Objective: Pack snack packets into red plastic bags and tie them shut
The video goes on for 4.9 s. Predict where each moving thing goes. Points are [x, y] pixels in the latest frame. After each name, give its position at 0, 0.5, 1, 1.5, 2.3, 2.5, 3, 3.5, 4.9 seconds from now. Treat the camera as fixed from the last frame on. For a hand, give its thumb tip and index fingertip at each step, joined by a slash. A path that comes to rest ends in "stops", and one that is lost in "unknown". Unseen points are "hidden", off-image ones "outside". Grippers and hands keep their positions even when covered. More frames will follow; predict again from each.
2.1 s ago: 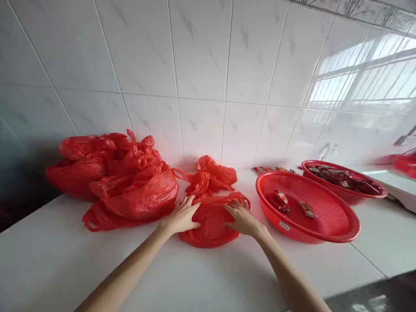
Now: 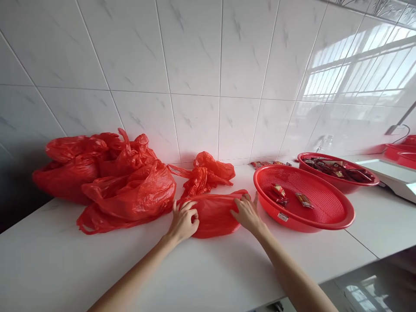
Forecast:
handful of red and gold snack packets: [279, 193] [279, 193] [279, 193] [279, 193] [279, 190] [281, 186] [281, 190] [279, 171] [217, 205]
left hand: [194, 220]/[197, 222] [201, 217]/[203, 214] [200, 210]/[202, 213] [201, 211]/[202, 216] [200, 212]/[201, 217] [200, 211]/[201, 217] [200, 212]/[201, 217] [201, 212]/[203, 217] [198, 209]/[204, 203]
right hand: [233, 209]/[232, 207] [230, 202]/[225, 199] [273, 172]/[272, 167] unknown

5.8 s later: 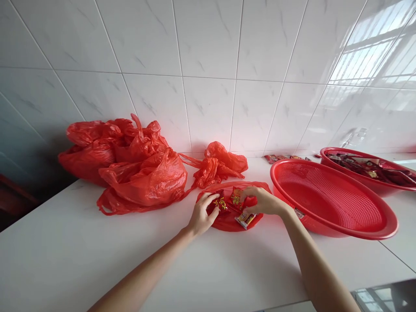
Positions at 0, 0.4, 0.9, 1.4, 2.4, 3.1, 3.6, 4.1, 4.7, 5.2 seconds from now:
left hand: [216, 206]/[221, 196] [215, 209]/[221, 198] [217, 211]/[223, 195] [220, 203]/[219, 196] [219, 207]/[216, 193] [219, 214]/[221, 193] stops
right hand: [243, 211]/[239, 205] [235, 202]/[238, 205] [224, 200]/[224, 194] [224, 199]/[229, 197] [232, 189]/[233, 187] [226, 198]/[223, 193] [297, 172]/[301, 169] unknown

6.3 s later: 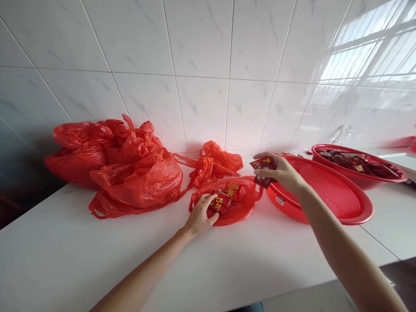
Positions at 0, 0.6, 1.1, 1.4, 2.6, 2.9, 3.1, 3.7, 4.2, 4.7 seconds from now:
handful of red and gold snack packets: [223, 199] [217, 205] [220, 199] [218, 198] [210, 197] stops
dark red snack packet with round white label: [263, 169] [235, 190] [236, 193] [232, 195] [216, 202] [218, 198] [218, 199] [218, 203] stops
left hand: [215, 212]/[218, 197] [216, 208]/[219, 201] [224, 213]/[230, 212] [215, 203]/[216, 211] [218, 206]/[217, 199] [222, 213]/[223, 211] [220, 209]/[221, 209] [216, 203]/[222, 204] [217, 203]/[221, 207] [216, 203]/[220, 207]
right hand: [254, 172]/[255, 160] [229, 188]/[233, 184] [237, 193]/[234, 187] [234, 194]/[232, 192] [220, 200]/[221, 203] [224, 194]/[226, 199] [224, 195]/[227, 200] [222, 199]/[226, 203] [222, 199]/[229, 205] [222, 198]/[228, 205]

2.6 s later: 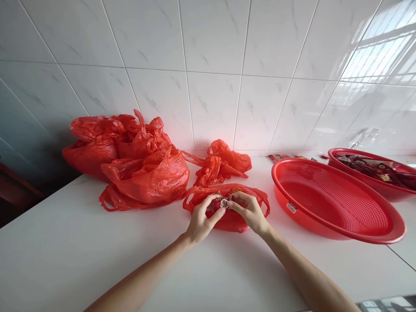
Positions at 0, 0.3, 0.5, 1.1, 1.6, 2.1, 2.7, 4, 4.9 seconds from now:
dark red snack packet with round white label: [222, 204] [225, 199] [225, 200] [225, 204] [225, 205] [225, 205] [225, 205] [231, 211] [233, 207]
left hand: [224, 207]/[224, 200] [228, 215]/[229, 213] [227, 211]/[228, 210] [223, 205]/[228, 206] [224, 205]/[228, 209] [223, 205]/[227, 209] [223, 204]/[225, 213] [209, 215]/[212, 194] [214, 205]/[216, 198]
right hand: [227, 202]/[228, 205] [232, 196]/[234, 200] [231, 197]/[234, 202] [229, 202]/[233, 205] [230, 201]/[236, 208] [230, 201]/[235, 208] [231, 200]/[235, 210] [234, 207]/[237, 209] [236, 199]/[238, 203]

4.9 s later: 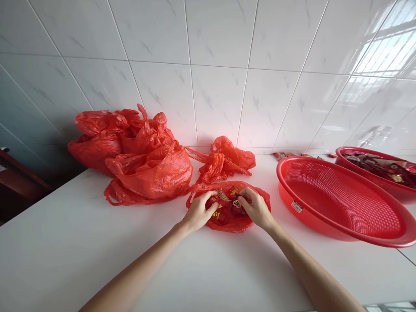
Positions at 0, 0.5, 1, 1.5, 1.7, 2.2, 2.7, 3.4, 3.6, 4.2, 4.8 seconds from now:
handful of red and gold snack packets: [220, 208] [220, 206] [220, 205] [222, 196] [222, 196] [222, 196] [222, 196] [220, 209] [219, 207] [225, 194] [225, 194]
dark red snack packet with round white label: [237, 205] [234, 206] [233, 201] [228, 204] [228, 204] [228, 200] [228, 200] [231, 200] [230, 199] [225, 205] [227, 205]
left hand: [216, 202]/[219, 195] [216, 201]/[218, 192] [221, 209]/[222, 194] [226, 204]/[226, 209] [226, 204]/[228, 209] [229, 207]/[231, 202] [225, 205]/[226, 200] [217, 213]/[221, 196] [215, 211]/[220, 196] [224, 207]/[228, 199] [224, 207]/[228, 199]
right hand: [239, 196]/[242, 201] [235, 198]/[236, 200] [232, 197]/[237, 198] [231, 197]/[235, 205] [232, 198]/[237, 206] [234, 195]/[236, 200] [233, 197]/[234, 208] [235, 197]/[240, 207] [234, 199]/[239, 208] [229, 201]/[240, 213] [230, 199]/[237, 213]

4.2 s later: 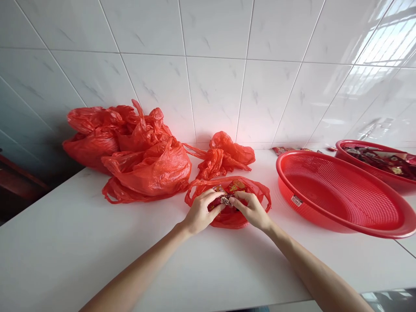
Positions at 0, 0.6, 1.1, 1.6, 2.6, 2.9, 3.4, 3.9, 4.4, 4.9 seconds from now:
right hand: [228, 197]/[239, 209] [229, 195]/[236, 209] [228, 197]/[241, 209] [228, 196]/[239, 209] [228, 196]/[238, 206] [230, 197]/[240, 208] [230, 196]/[239, 206] [229, 196]/[231, 203] [228, 194]/[231, 201] [228, 197]/[230, 205]

